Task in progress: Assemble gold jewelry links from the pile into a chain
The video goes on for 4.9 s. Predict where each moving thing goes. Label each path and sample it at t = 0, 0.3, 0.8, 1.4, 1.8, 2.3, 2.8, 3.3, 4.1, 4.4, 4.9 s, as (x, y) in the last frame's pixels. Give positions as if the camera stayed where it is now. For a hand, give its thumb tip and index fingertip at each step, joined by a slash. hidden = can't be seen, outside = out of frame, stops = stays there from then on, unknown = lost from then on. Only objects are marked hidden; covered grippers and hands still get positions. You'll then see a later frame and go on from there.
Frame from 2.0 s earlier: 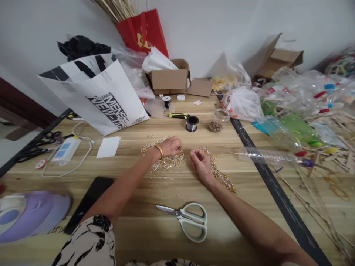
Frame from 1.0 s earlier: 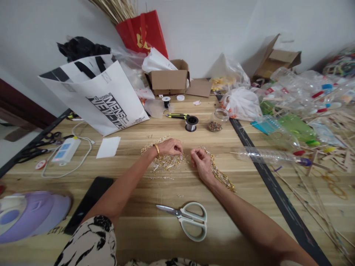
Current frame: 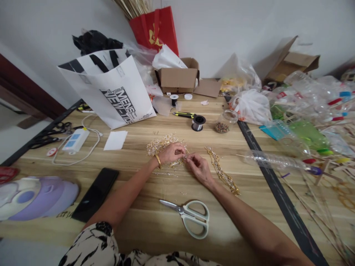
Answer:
short gold chain piece: (186, 157) (185, 158) (182, 165) (179, 167) (179, 167) (177, 168) stops
left hand: (185, 156)/(185, 157) (185, 156)/(185, 157) (173, 155)/(176, 154) (170, 166)/(170, 167) (164, 155)/(163, 158) (161, 154)/(160, 156) (159, 153)/(159, 155) (160, 154)/(160, 156) (174, 177)/(172, 179) stops
right hand: (187, 160)/(187, 162) (186, 162)/(185, 164) (183, 167)/(182, 168) (181, 171)/(180, 172) (180, 172)/(179, 173) (180, 174)/(181, 176) (179, 175)/(178, 176) stops

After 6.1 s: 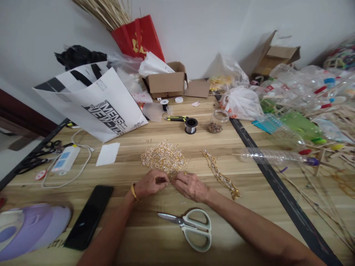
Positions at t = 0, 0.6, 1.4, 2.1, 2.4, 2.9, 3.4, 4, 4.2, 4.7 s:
left hand: (168, 184)/(167, 187) (168, 167)/(175, 164) (167, 168)/(168, 156) (165, 169)/(168, 166) (165, 169)/(170, 167) (166, 166)/(168, 166) (168, 163)/(169, 165) stops

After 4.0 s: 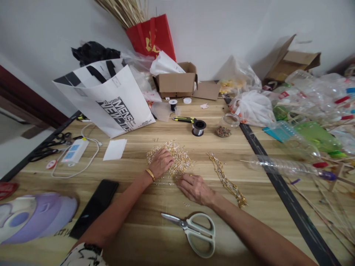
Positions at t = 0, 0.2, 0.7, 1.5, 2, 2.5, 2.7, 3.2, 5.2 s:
left hand: (174, 161)/(173, 164) (175, 162)/(173, 164) (175, 163)/(173, 165) (181, 166)/(179, 171) (208, 179)/(209, 182) (208, 154)/(210, 157) (211, 161)/(212, 155) (209, 160)/(209, 160) (227, 164)/(229, 168)
right hand: (181, 186)/(178, 186) (181, 186)/(178, 187) (180, 186)/(179, 186) (183, 179)/(182, 179) (180, 186)/(181, 187) (179, 186)/(177, 185) stops

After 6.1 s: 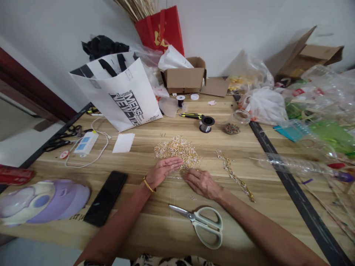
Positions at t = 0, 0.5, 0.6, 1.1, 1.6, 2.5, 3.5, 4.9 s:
small gold jewelry link: (180, 163) (178, 166) (177, 165) (175, 167) (180, 171) (184, 174) stops
left hand: (177, 167)/(181, 159) (178, 166)/(178, 162) (177, 165)/(177, 162) (178, 166)/(176, 169) (181, 172)/(181, 170) (188, 173)/(186, 172) (188, 174)/(187, 173) (189, 178)/(188, 173)

